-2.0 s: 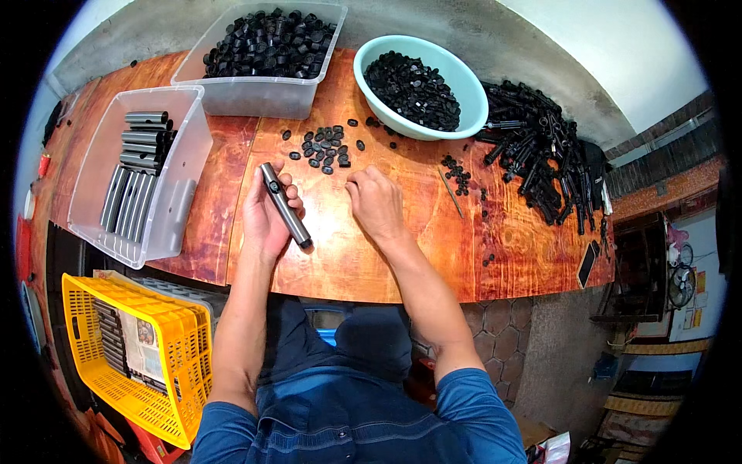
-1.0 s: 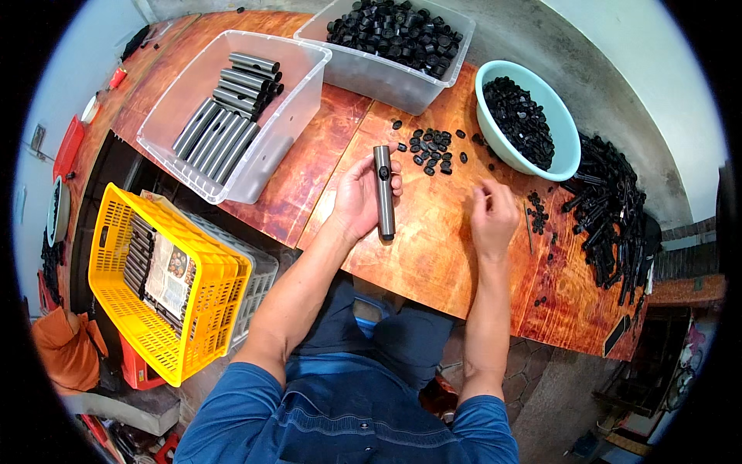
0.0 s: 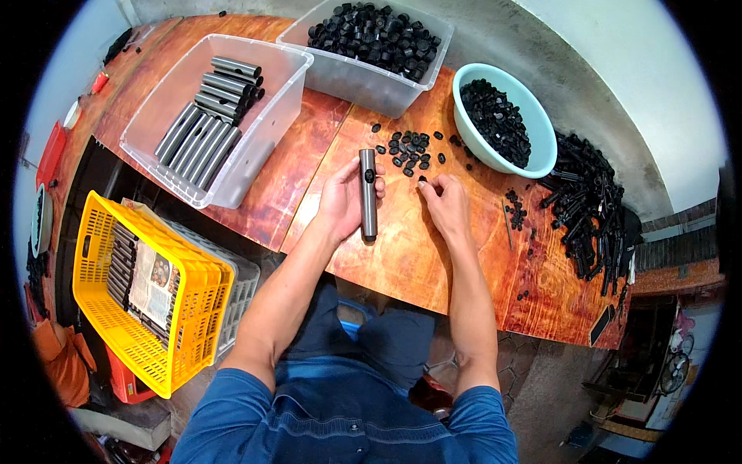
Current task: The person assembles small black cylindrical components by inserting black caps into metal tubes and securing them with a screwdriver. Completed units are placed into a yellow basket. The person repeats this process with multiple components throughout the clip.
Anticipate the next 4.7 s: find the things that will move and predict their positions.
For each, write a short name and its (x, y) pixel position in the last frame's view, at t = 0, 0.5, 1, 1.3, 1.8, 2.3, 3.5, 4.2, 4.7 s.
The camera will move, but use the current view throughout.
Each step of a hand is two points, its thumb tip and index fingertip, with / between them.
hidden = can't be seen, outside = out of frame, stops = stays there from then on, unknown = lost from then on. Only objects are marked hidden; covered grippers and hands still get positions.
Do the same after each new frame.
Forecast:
grey metal tube with black end cap: (369, 195) (367, 195) (371, 196) (370, 197) (362, 193) (347, 185) (346, 173) (361, 177) (391, 193)
small black oval button cap: (422, 179) (417, 190) (414, 193) (411, 195) (408, 191) hidden hidden hidden hidden
left hand: (356, 157)/(377, 167) (354, 155)/(377, 166) (359, 158)/(381, 166) (358, 159)/(380, 170) (351, 162)/(372, 165) (351, 159)/(368, 148) (350, 155)/(365, 152) (364, 159)/(376, 153) (401, 176)/(412, 170)
right hand: (424, 186)/(431, 188) (421, 195)/(428, 192) (415, 201)/(426, 197) (418, 200)/(427, 189) (409, 197)/(409, 187) (396, 192)/(399, 183) (395, 182)/(397, 177) (403, 182)/(406, 176) (418, 179)/(418, 174)

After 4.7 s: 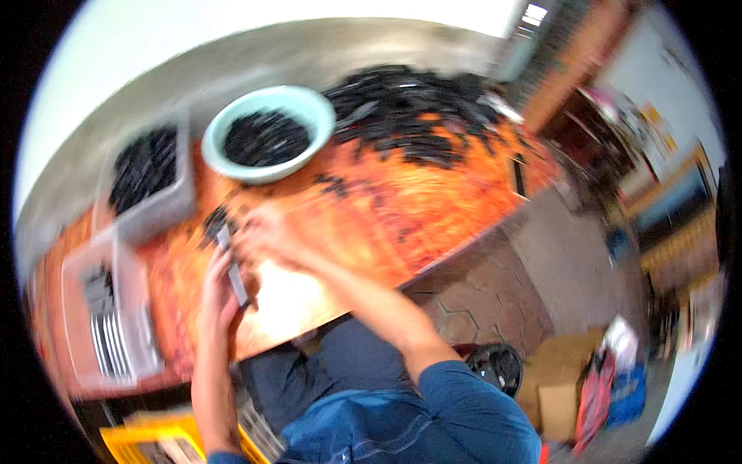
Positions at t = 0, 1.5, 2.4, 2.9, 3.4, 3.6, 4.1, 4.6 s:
grey metal tube with black end cap: (233, 268) (269, 250) (265, 257) (265, 257) (267, 259) (268, 260) (260, 259) (262, 257)
left hand: (227, 251)/(233, 239) (259, 232)/(268, 218) (251, 233)/(269, 237) (254, 233)/(268, 230) (255, 234)/(267, 234) (256, 237)/(267, 232) (242, 232)/(263, 228) (245, 229)/(266, 222)
right hand: (244, 240)/(242, 236) (271, 243)/(270, 231) (272, 233)/(269, 227) (272, 227)/(272, 226) (271, 232)/(272, 231) (272, 230)/(271, 229) stops

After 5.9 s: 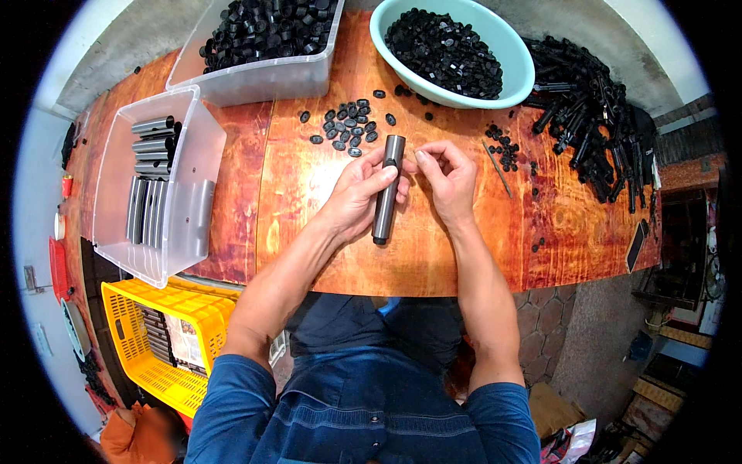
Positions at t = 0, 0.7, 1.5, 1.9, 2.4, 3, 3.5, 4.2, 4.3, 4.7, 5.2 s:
grey metal tube with black end cap: (387, 190) (364, 190) (366, 188) (371, 189) (378, 185) (336, 192) (344, 199) (355, 197) stops
small black oval button cap: (390, 165) hidden hidden hidden hidden (371, 178) (373, 182) (377, 174) (378, 171) (376, 182) (373, 180)
left hand: (396, 165)/(409, 152) (371, 196)/(377, 170) (373, 200)/(372, 178) (377, 202)/(380, 178) (383, 200)/(379, 177) (326, 158)/(351, 157) (333, 165)/(357, 164) (345, 162)/(365, 166) (346, 161)/(365, 165) (373, 177)/(368, 163) (346, 162)/(367, 166)
right hand: (420, 153)/(418, 153) (385, 185)/(380, 170) (389, 190)/(383, 181) (390, 191)/(386, 179) (394, 188)/(389, 175) (399, 173)/(395, 160) (380, 179)/(379, 175) (379, 178)/(372, 170) (381, 178)/(375, 168) (375, 192)/(368, 178) (377, 189)/(376, 173)

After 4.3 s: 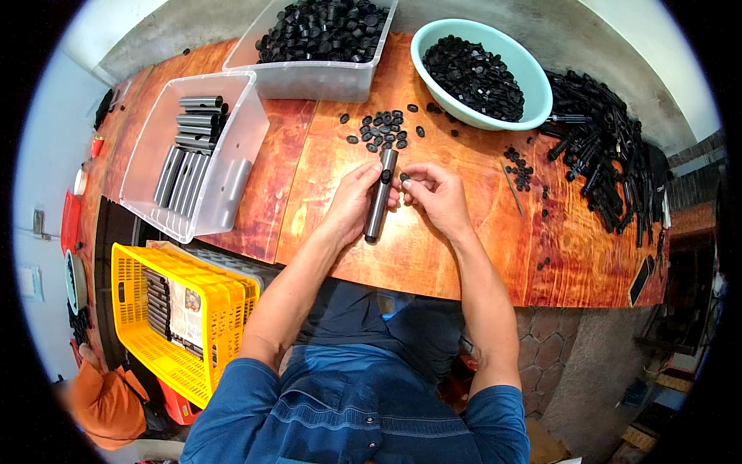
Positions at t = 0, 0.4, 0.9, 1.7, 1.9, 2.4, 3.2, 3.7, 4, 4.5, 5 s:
small black oval button cap: (403, 176) (401, 185) (399, 182) (391, 181) hidden hidden hidden (389, 187) (390, 187) hidden hidden
left hand: (377, 163)/(393, 169) (399, 180)/(396, 168) (376, 163)/(394, 170) (387, 171)/(401, 174) (384, 171)/(398, 175) (375, 168)/(393, 173) (385, 174)/(395, 170) (377, 175)/(392, 162) (384, 173)/(396, 166) (384, 173)/(394, 176) (393, 177)/(399, 183)
right hand: (405, 183)/(401, 173) (399, 194)/(394, 180) (401, 190)/(403, 176) (391, 193)/(395, 175) (399, 185)/(402, 170) (404, 180)/(405, 170) (391, 196)/(393, 180) (391, 194)/(397, 181) (391, 194)/(396, 183) (397, 198)/(404, 187) outside

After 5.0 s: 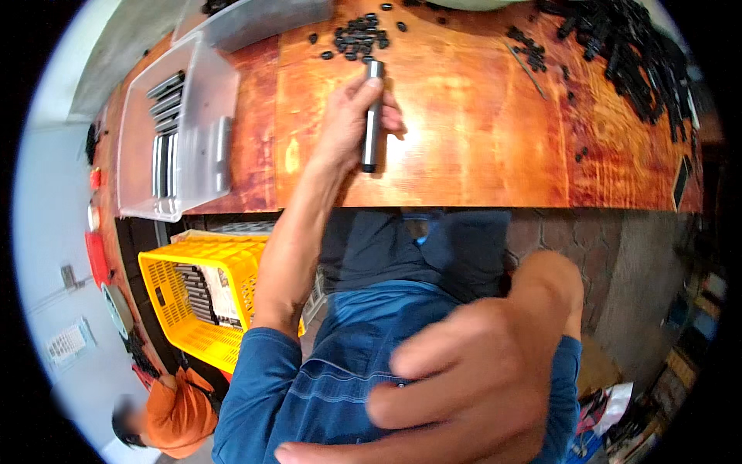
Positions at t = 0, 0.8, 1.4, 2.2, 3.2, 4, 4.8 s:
grey metal tube with black end cap: (372, 117) (412, 107) (407, 108) (413, 108) (418, 115) (421, 104) (417, 103)
left hand: (386, 81)/(396, 87) (419, 121)/(416, 91) (417, 119)/(414, 98) (419, 124)/(418, 91) (423, 128)/(419, 85) (436, 113)/(430, 61) (435, 110)/(424, 74)
right hand: outside (425, 100)/(418, 87) (429, 107)/(422, 98) (429, 110)/(423, 97) (431, 114)/(430, 102) (430, 106)/(425, 94) (433, 100)/(429, 88)

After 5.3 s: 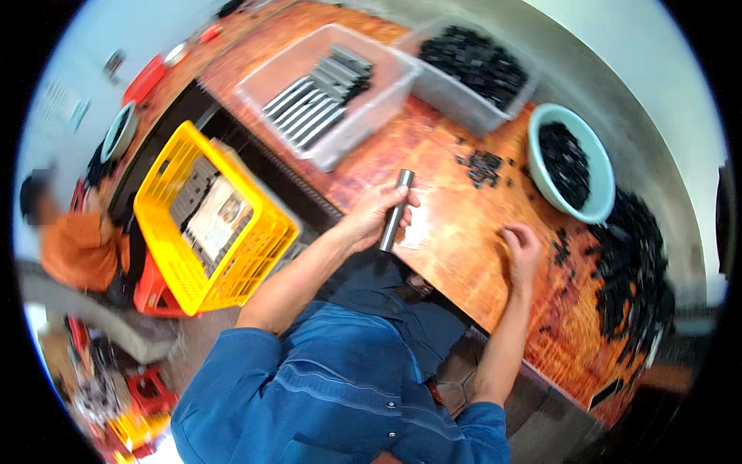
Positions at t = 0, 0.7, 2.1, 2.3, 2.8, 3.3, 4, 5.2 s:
grey metal tube with black end cap: (395, 211) (202, 215) (206, 242) (211, 238) (222, 225) (229, 216) (264, 207) (280, 217)
left hand: (405, 190)/(415, 193) (191, 205)/(197, 202) (205, 240)/(196, 236) (209, 237)/(201, 232) (221, 226)/(212, 221) (228, 216)/(221, 210) (254, 199)/(254, 194) (270, 204)/(266, 204)
right hand: (506, 232)/(506, 228) (530, 224)/(527, 225) (538, 224)/(535, 225) (536, 226)/(534, 226) (534, 225)/(533, 226) (533, 226)/(531, 227) (534, 227)/(532, 228) (533, 233)/(531, 234)

